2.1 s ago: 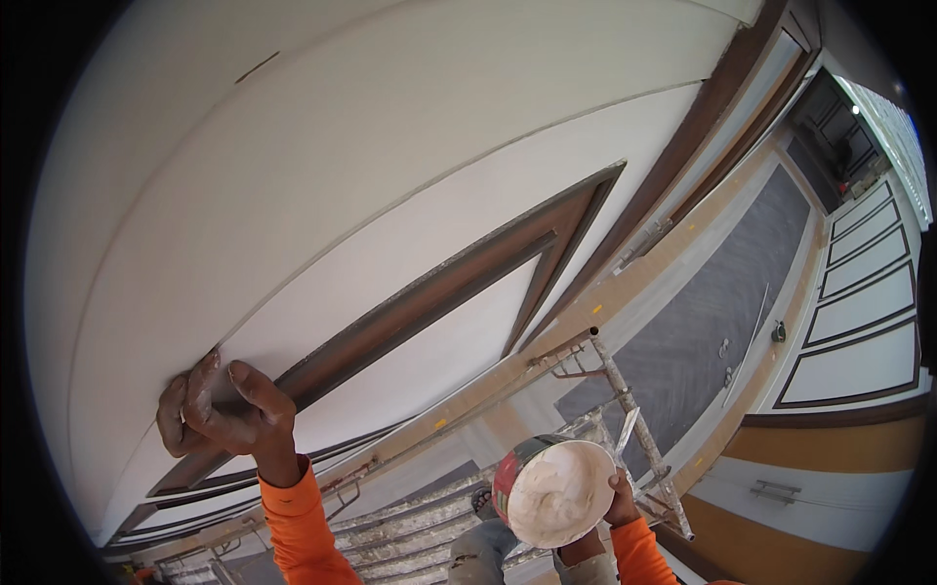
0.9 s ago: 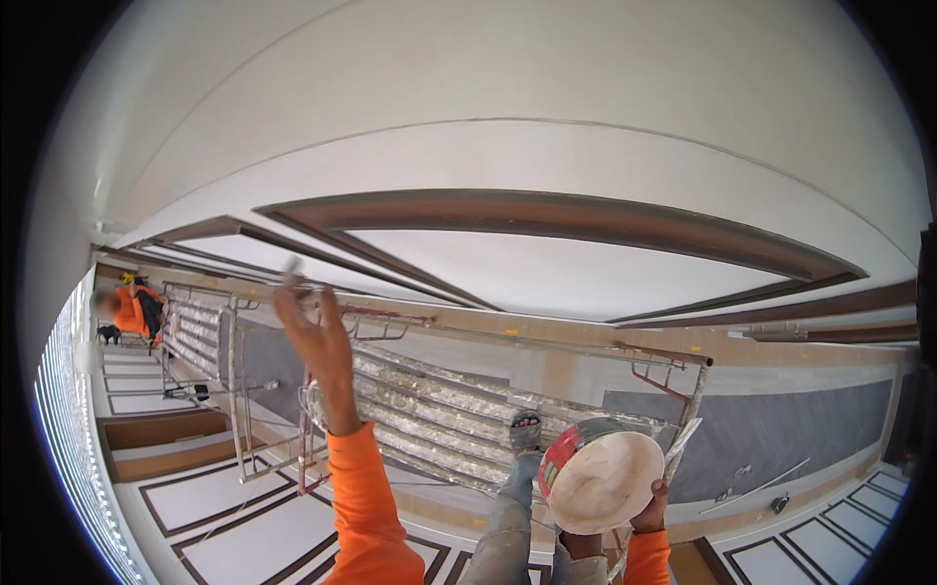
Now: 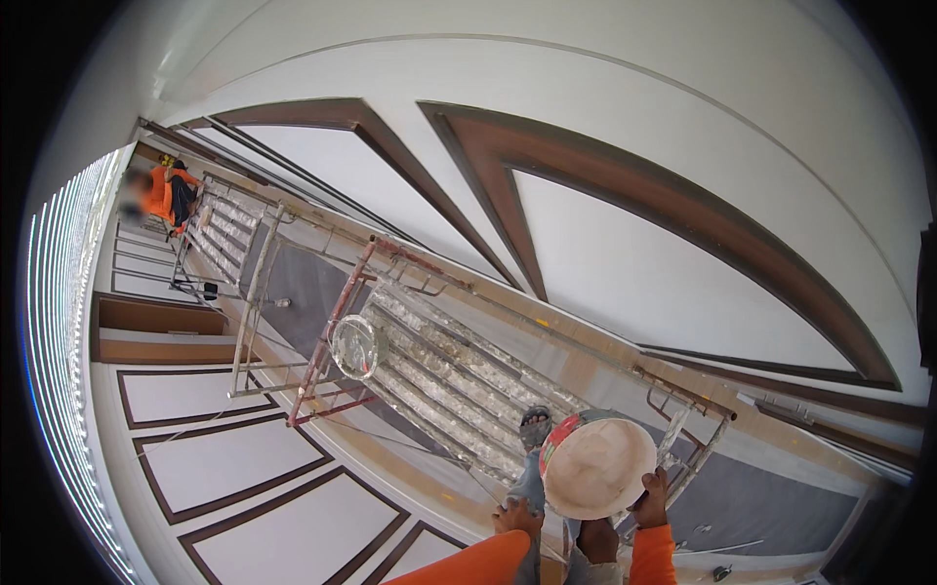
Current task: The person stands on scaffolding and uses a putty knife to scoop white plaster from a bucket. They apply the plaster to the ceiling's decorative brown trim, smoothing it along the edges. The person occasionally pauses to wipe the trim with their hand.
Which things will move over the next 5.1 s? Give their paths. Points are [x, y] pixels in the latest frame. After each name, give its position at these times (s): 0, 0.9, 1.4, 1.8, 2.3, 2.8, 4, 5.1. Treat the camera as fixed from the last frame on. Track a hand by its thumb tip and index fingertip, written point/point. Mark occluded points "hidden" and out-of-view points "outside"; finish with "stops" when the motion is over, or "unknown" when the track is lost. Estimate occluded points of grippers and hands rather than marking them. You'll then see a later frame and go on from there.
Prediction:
red and white plaster bucket: [597, 465] [530, 445] [485, 460] [489, 472] [480, 458] [443, 465] [431, 472] [443, 492]
metal putty knife: [669, 439] [589, 392] [518, 404] [515, 425] [490, 415] [437, 419] hidden [429, 452]
left hand: [540, 514]/[523, 501] [545, 498]/[527, 495] [537, 510]/[523, 511] [531, 505]/[520, 508] [526, 507]/[517, 511] [529, 499]/[522, 502] [530, 488]/[528, 494] [539, 497]/[545, 503]
right hand: [645, 474]/[640, 465] [576, 444]/[576, 427] [522, 447]/[522, 444] [523, 463]/[523, 457] [505, 454]/[502, 450] [457, 458]/[461, 449] [428, 461]/[438, 454] [449, 478]/[455, 475]

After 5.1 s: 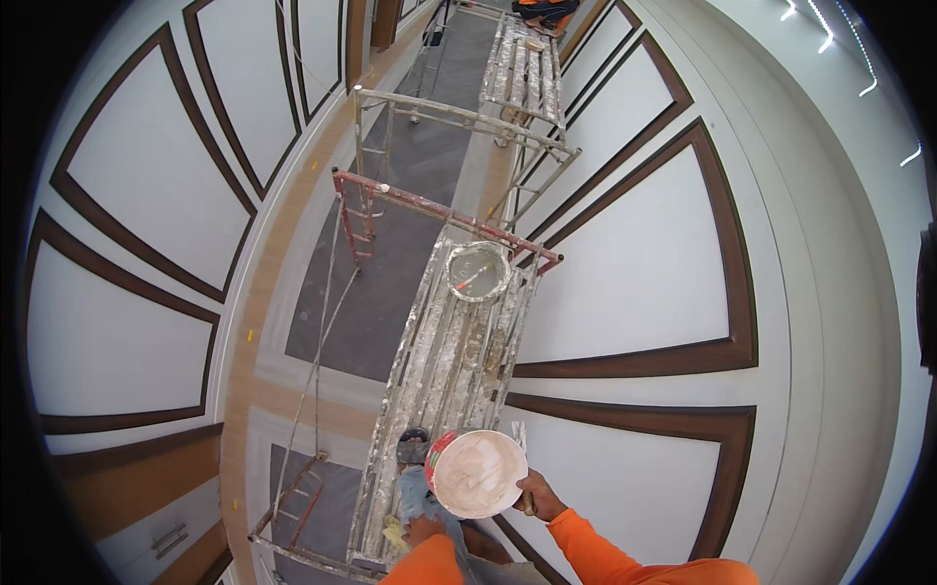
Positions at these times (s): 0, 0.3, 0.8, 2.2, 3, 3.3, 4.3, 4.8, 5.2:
red and white plaster bucket: [477, 472] [472, 480] [465, 481] [494, 502] [477, 516] [474, 526] stops
metal putty knife: [521, 450] [515, 453] [507, 452] [538, 497] [509, 535] [498, 549] [486, 552] stops
left hand: [435, 515]/[424, 519] [427, 513]/[422, 518] [428, 513]/[422, 518] [418, 508]/[404, 509] [415, 493]/[400, 494] [417, 477]/[401, 476] [425, 468]/[408, 464] [436, 472]/[420, 465] [439, 474]/[423, 466]
right hand: [519, 480]/[504, 477] [513, 485]/[501, 485] [507, 487]/[493, 485] [522, 522]/[511, 519] [492, 543]/[482, 541] [482, 553]/[473, 556] [473, 554]/[464, 551] stops

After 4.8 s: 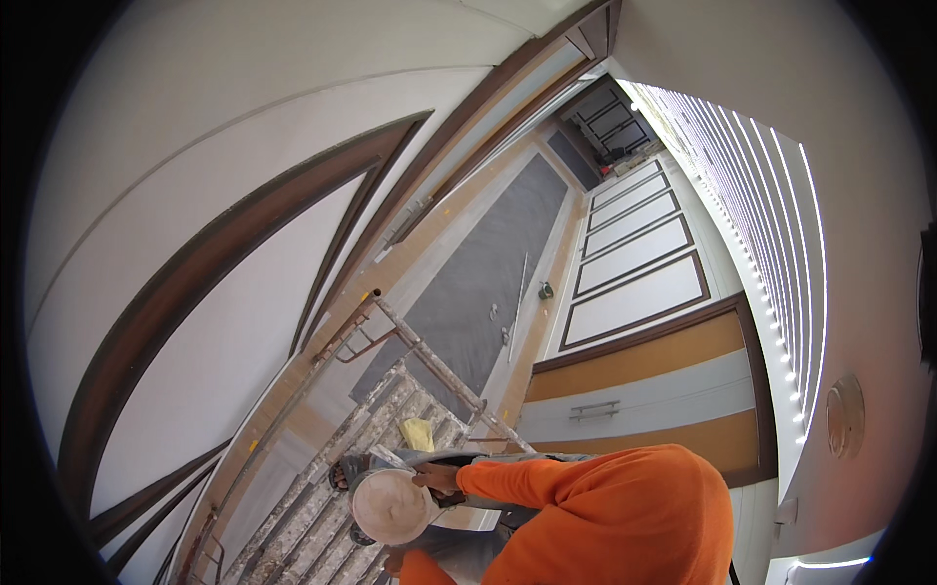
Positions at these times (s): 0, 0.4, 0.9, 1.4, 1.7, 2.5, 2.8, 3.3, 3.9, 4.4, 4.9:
red and white plaster bucket: [392, 505] [390, 507] [397, 499] [368, 502] [349, 520] outside outside outside outside outside outside
metal putty knife: [398, 462] [396, 463] hidden hidden hidden hidden hidden outside outside outside outside
left hand: [387, 545]/[399, 555] [386, 544]/[397, 555] [409, 550]/[424, 555] [416, 543]/[433, 542] [430, 546]/[442, 536] [453, 536]/[458, 520] [448, 536]/[453, 519] [443, 545]/[446, 527] [432, 551]/[443, 536] [433, 538]/[439, 521] [438, 539]/[441, 520]
right hand: [414, 481]/[413, 481] [413, 483]/[419, 484] [415, 478]/[406, 479] [376, 483]/[379, 487] [355, 501]/[361, 503] outside outside outside outside outside outside

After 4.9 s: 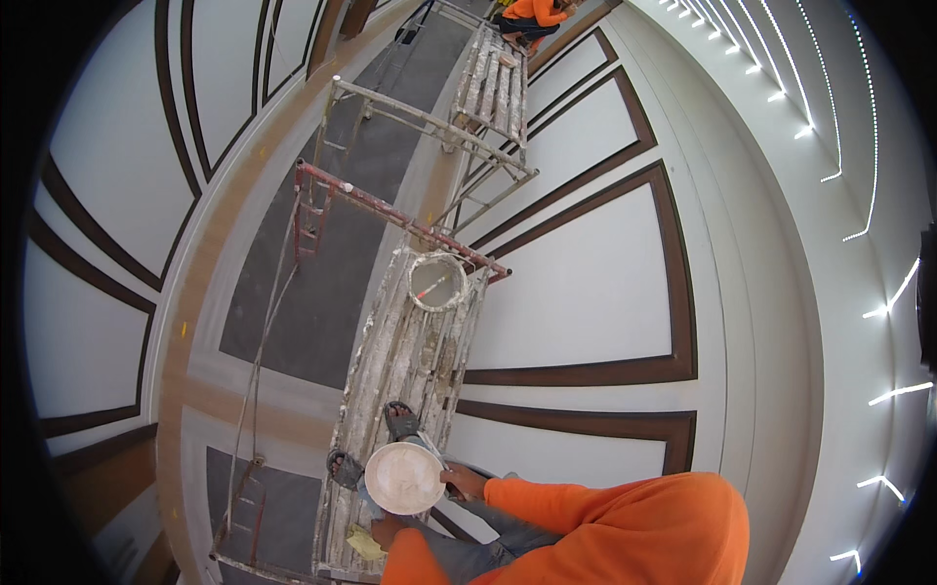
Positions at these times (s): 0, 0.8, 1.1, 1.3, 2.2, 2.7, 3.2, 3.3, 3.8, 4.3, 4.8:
red and white plaster bucket: [406, 478] [440, 477] stops
right hand: [440, 474]/[435, 475] [472, 477]/[466, 480] stops

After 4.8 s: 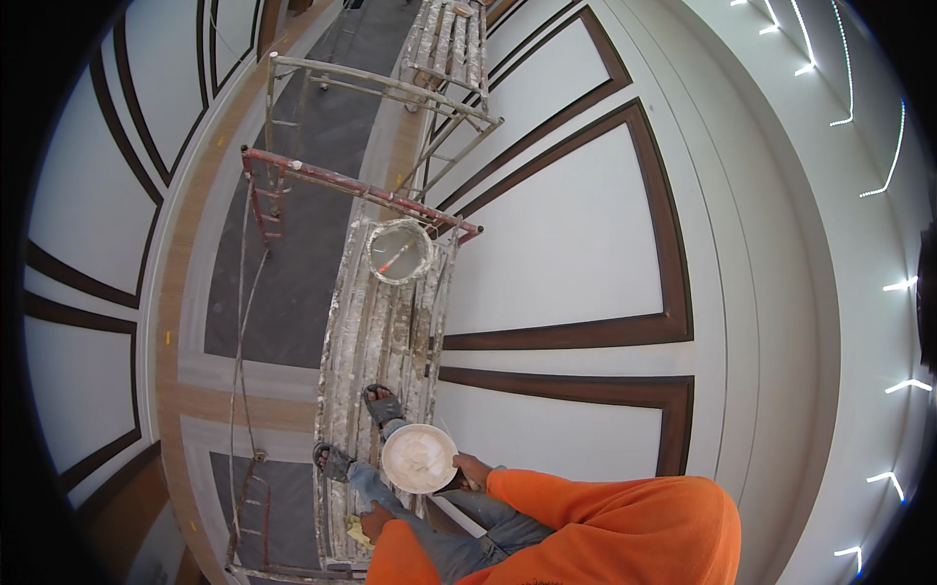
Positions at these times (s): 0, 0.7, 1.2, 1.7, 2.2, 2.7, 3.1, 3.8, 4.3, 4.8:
red and white plaster bucket: [420, 458] [422, 457] [419, 456] [418, 462] [418, 464] [416, 443] [439, 435] [417, 450] [429, 446] [431, 448]
left hand: [372, 501]/[370, 517] [367, 497]/[366, 512] [368, 499]/[366, 514] [366, 501]/[361, 516] [355, 495]/[348, 506] [362, 424]/[376, 429] [418, 426]/[415, 417] [338, 473]/[336, 468] [331, 570]/[307, 571] [325, 484]/[305, 485]
right hand: [452, 462]/[448, 465] [455, 463]/[448, 466] [450, 463]/[446, 466] [450, 471]/[444, 473] [448, 472]/[444, 475] [449, 455]/[439, 456] [467, 449]/[456, 448] [454, 461]/[436, 453] [459, 464]/[446, 465] [458, 468]/[452, 473]

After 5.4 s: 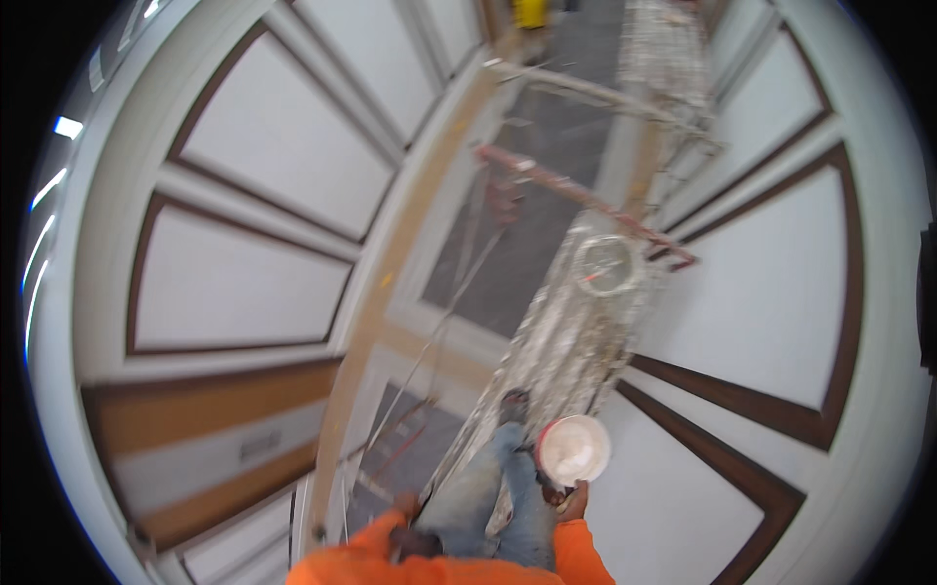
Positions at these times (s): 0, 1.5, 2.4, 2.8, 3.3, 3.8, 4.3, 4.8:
red and white plaster bucket: [572, 450] [586, 487] [631, 415] [645, 417] [651, 432] [653, 442] [640, 434] [635, 421]
left hand: [423, 467]/[408, 460] [513, 512]/[503, 508] [797, 422]/[798, 391] [779, 538]/[790, 540] [785, 542]/[802, 546] [792, 545]/[802, 545] stops
right hand: [580, 477]/[570, 473] [588, 510]/[578, 507] [627, 440]/[628, 436] [636, 440]/[635, 436] [639, 437]/[639, 433] [639, 445]/[635, 440] [628, 447]/[625, 440] [627, 442]/[625, 436]

